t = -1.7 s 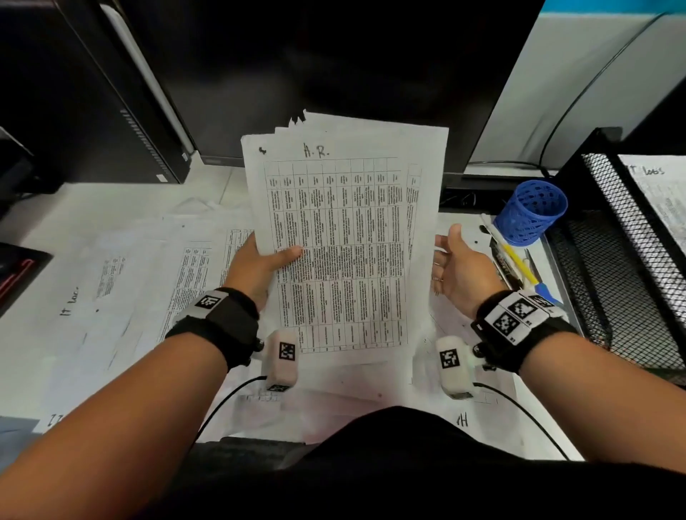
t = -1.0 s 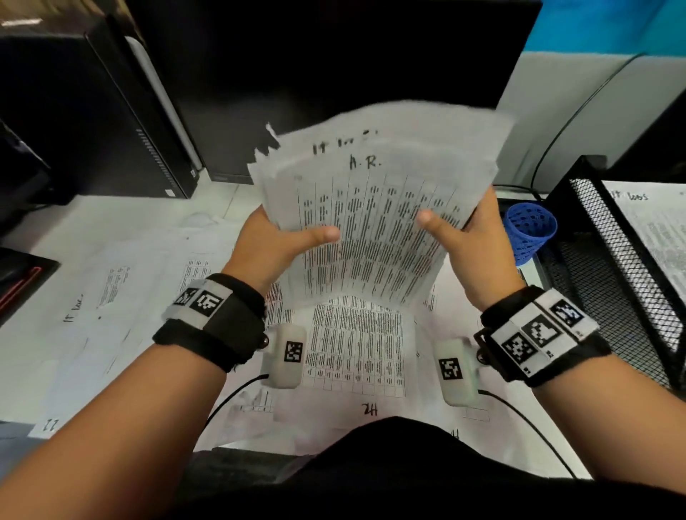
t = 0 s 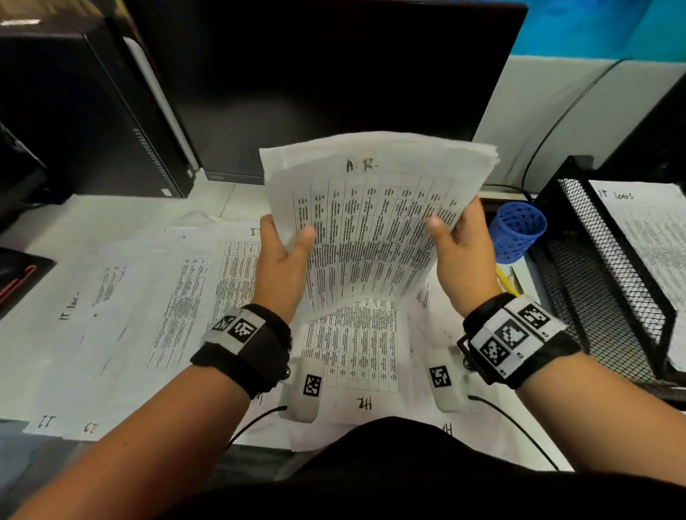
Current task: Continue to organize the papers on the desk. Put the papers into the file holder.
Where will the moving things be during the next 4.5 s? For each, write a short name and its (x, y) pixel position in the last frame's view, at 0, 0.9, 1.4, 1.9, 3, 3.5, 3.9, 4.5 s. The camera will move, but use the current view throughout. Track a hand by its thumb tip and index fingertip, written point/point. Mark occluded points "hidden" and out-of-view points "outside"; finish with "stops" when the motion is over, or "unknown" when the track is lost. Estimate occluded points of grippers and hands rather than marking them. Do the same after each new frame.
paper stack marked A.R.: (373, 231) (383, 208) hidden hidden (605, 200) stops
paper stack marked HR: (352, 343) (352, 343) (352, 343) (352, 343) (352, 343) (352, 319) (345, 309) (389, 247)
left hand: (310, 227)/(300, 205) (326, 212)/(322, 193) unknown
right hand: (430, 219)/(440, 188) (466, 266)/(456, 252) unknown

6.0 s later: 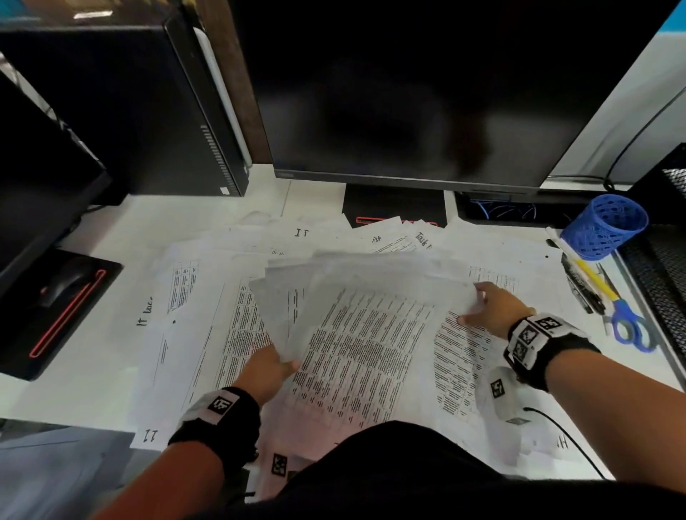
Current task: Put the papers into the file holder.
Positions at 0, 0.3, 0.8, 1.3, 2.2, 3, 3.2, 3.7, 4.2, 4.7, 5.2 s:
paper stack marked HR: (362, 348) (366, 340) (371, 345) (380, 269) (377, 246) (344, 296) (332, 308) (333, 302) (359, 315) (396, 215) (395, 223)
left hand: (303, 360)/(301, 355) (316, 365)/(311, 353) (315, 364)/(313, 354) (302, 258)/(302, 247) (305, 235)/(305, 234) (292, 298)/(280, 307) (277, 312)/(270, 318) (285, 320)/(284, 321) (311, 319)/(304, 307) (306, 240)/(268, 178) (328, 233)/(305, 197)
right hand: (456, 323)/(473, 290) (476, 307)/(481, 312) (549, 256)/(553, 256) (573, 198)/(574, 183) (511, 235)/(516, 235) (490, 310)/(491, 306) (486, 327)/(485, 324) (483, 321)/(470, 311) (438, 351)/(427, 352) (466, 237)/(461, 231) (459, 231)/(468, 196)

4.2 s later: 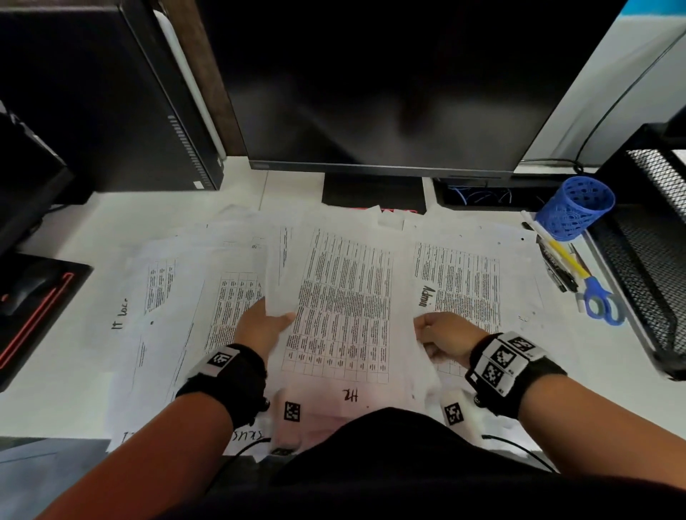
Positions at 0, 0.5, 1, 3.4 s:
paper stack marked HR: (343, 306) (374, 203) (372, 210) hidden
left hand: (294, 312)/(287, 300) (283, 231)/(241, 168) (306, 222)/(280, 186) unknown
right hand: (422, 337)/(411, 338) (444, 222)/(440, 216) (437, 216)/(445, 180) unknown

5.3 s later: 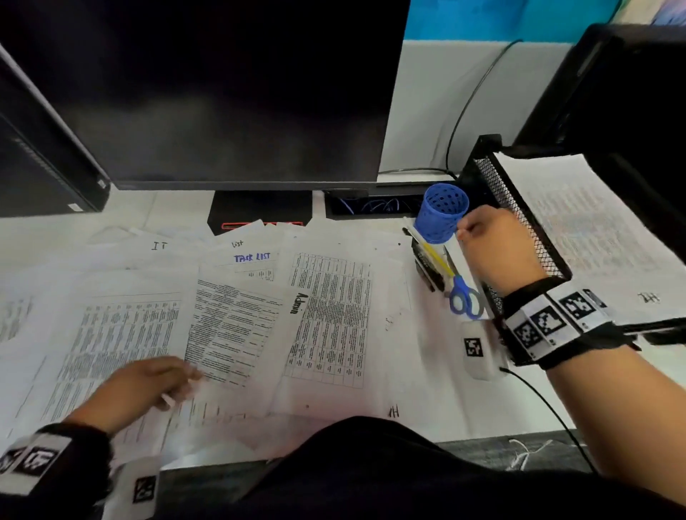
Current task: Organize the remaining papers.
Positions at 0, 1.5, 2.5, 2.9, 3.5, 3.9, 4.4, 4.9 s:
paper stack marked TASKLIST: (113, 348) (154, 369) (186, 378) (154, 371) (161, 393) (167, 400) (139, 317) (186, 349)

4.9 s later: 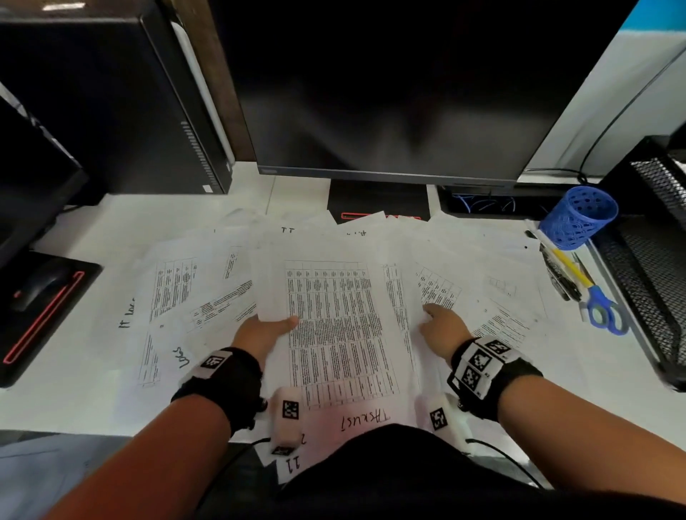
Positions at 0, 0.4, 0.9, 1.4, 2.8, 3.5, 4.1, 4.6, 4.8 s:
paper stack marked TASKLIST: (338, 332) (338, 328) (364, 324) (383, 321) (380, 326) (386, 312) (371, 320) (377, 278) (390, 210)
left hand: (299, 314)/(284, 311) (297, 320)/(259, 286) (332, 315)/(322, 300) (301, 319)/(291, 292) (245, 315)/(223, 298) (242, 269)/(244, 263) (311, 305)/(293, 299) (317, 305)/(316, 278) (326, 261)/(315, 236)
right hand: (431, 326)/(422, 312) (419, 334)/(405, 326) (408, 309)/(412, 294) (428, 309)/(431, 298) (420, 337)/(436, 342) (437, 334)/(444, 335) (416, 338)/(419, 335) (421, 287)/(418, 273) (441, 239)/(442, 215)

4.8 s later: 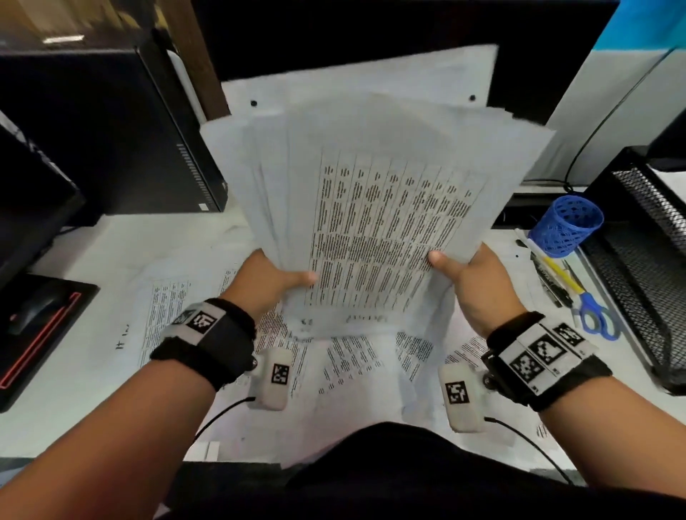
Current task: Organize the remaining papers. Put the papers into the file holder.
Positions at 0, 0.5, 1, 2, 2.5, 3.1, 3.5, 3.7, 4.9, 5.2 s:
paper stack marked TASKLIST: (381, 225) (393, 240) (381, 235) (386, 241) (403, 207) hidden hidden hidden outside outside
left hand: (320, 277)/(309, 252) (352, 258)/(335, 220) (319, 227)/(315, 210) (326, 261)/(320, 245) (353, 232)/(354, 214) unknown
right hand: (431, 252)/(431, 229) (454, 207)/(506, 152) (455, 183)/(490, 116) (438, 264)/(443, 233) (490, 275)/(484, 265) unknown

